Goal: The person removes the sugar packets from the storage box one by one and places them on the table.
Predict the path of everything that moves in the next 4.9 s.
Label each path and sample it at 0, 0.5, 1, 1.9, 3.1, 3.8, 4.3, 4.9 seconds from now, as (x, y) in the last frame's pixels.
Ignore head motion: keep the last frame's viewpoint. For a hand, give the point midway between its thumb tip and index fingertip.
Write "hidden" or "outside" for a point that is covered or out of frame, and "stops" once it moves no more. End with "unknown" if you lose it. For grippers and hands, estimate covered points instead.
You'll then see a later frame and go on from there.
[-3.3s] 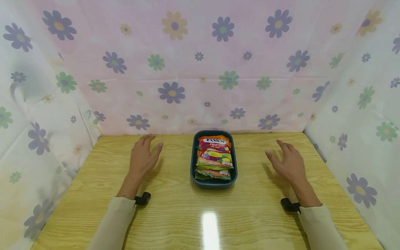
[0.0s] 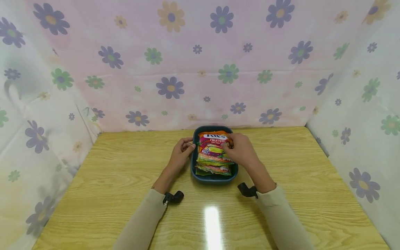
orange and magenta Fox's Fruits candy packet: (214, 147) (213, 148) (212, 148) (211, 149) (210, 147) (212, 146) (216, 144) (227, 139)
right hand: (219, 143) (213, 147) (211, 147) (214, 145) (214, 143) (219, 137) (223, 134) (234, 130)

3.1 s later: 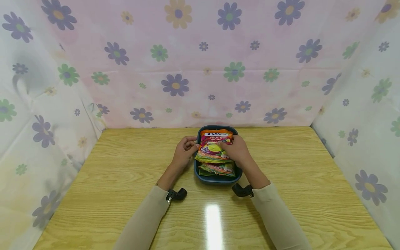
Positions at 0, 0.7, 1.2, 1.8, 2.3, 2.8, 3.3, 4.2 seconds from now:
orange and magenta Fox's Fruits candy packet: (214, 146) (216, 144) (220, 142) (231, 138) (239, 135) (248, 135) (254, 135) (258, 140)
right hand: (219, 141) (223, 136) (227, 133) (238, 129) (246, 126) (255, 125) (261, 126) (264, 131)

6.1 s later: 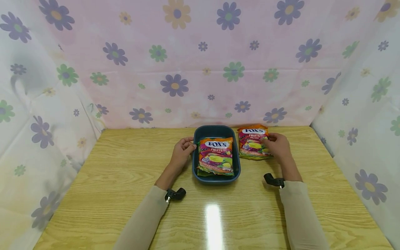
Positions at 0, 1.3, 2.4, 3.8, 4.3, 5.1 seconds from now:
right hand: (262, 136) (259, 127) (242, 130) (220, 149) (216, 155) (217, 153)

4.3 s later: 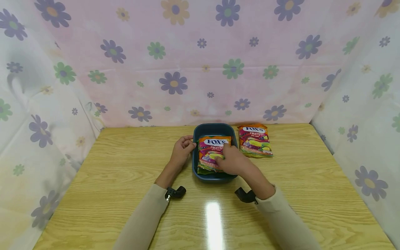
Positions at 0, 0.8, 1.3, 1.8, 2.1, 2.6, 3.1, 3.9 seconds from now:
orange and magenta Fox's Fruits candy packet: (215, 154) (213, 153) (213, 153) (213, 153) (213, 153) (213, 151) (213, 151) (223, 141)
right hand: (216, 153) (217, 151) (216, 150) (216, 148) (216, 148) (216, 145) (215, 148) (228, 135)

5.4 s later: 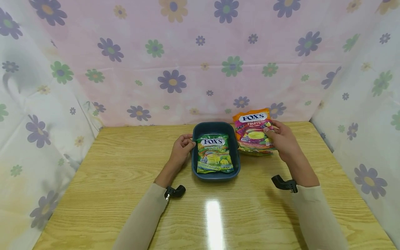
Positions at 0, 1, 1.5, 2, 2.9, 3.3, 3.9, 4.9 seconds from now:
orange and magenta Fox's Fruits candy packet: (254, 130) (276, 135) (282, 135) (287, 135) (287, 139) stops
right hand: (263, 122) (284, 128) (290, 128) (296, 131) (298, 136) (298, 137) (298, 132) (267, 125)

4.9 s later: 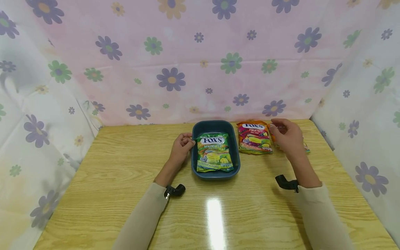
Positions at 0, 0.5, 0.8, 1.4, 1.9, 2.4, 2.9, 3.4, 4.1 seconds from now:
right hand: (266, 123) (247, 124) (234, 126) (215, 135) (212, 137) (216, 140) stops

